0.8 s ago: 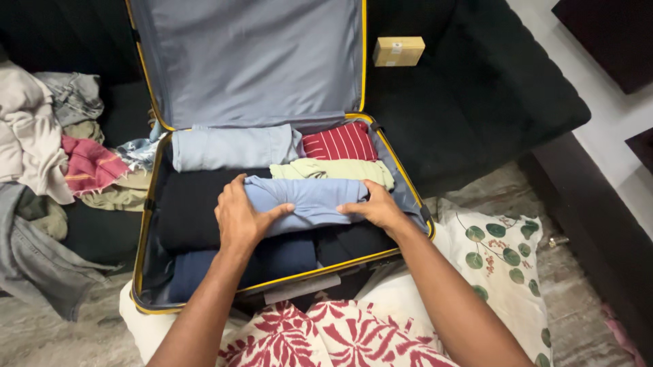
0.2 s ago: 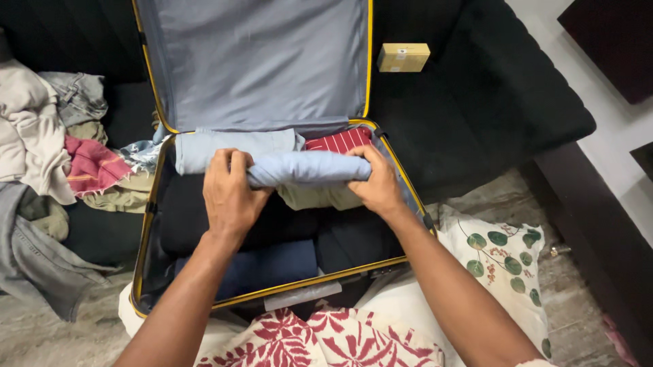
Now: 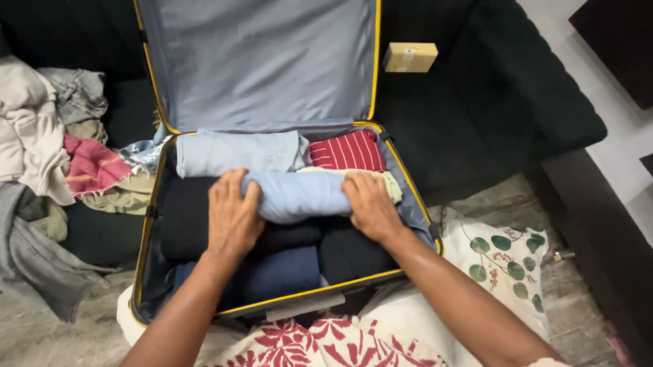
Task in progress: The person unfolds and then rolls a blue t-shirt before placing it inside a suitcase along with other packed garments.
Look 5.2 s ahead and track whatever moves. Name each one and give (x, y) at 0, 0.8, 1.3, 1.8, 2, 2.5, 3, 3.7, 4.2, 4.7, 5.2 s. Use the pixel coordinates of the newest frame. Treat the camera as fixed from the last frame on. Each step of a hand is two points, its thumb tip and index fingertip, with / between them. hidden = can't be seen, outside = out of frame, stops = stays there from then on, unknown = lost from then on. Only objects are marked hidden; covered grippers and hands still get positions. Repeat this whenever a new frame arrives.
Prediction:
periwinkle blue rolled t-shirt: (302, 195) (298, 197) (295, 197) (297, 197) (297, 195) (298, 198) (304, 195) (330, 152) (335, 151) (335, 146) (331, 149)
left hand: (259, 211)/(256, 185) (272, 227)/(248, 232) (243, 230)/(237, 227) (244, 214)/(231, 220) (231, 220)/(222, 224) (262, 190)/(232, 213) (271, 193)/(250, 188) (289, 148)/(286, 136) (303, 134)/(290, 144) (330, 142)/(313, 124) (325, 147)/(308, 132)
right hand: (355, 207)/(344, 184) (354, 199)/(365, 194) (352, 215)/(361, 191) (351, 215)/(358, 191) (353, 214)/(360, 192) (355, 187)/(368, 198) (351, 201)/(366, 185) (378, 162)/(380, 143) (368, 147)/(386, 133) (342, 145)/(354, 125) (337, 152)/(349, 132)

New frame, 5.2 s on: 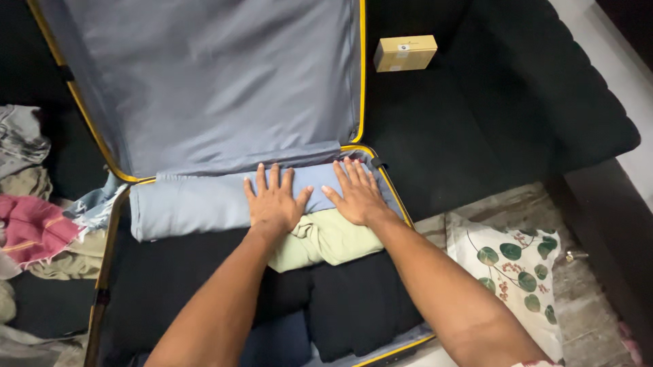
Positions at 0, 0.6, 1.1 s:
left hand: (310, 189)/(289, 168) (310, 192)/(288, 170) (323, 237)/(304, 190)
right hand: (325, 189)/(338, 161) (324, 191)/(337, 161) (319, 205)/(340, 173)

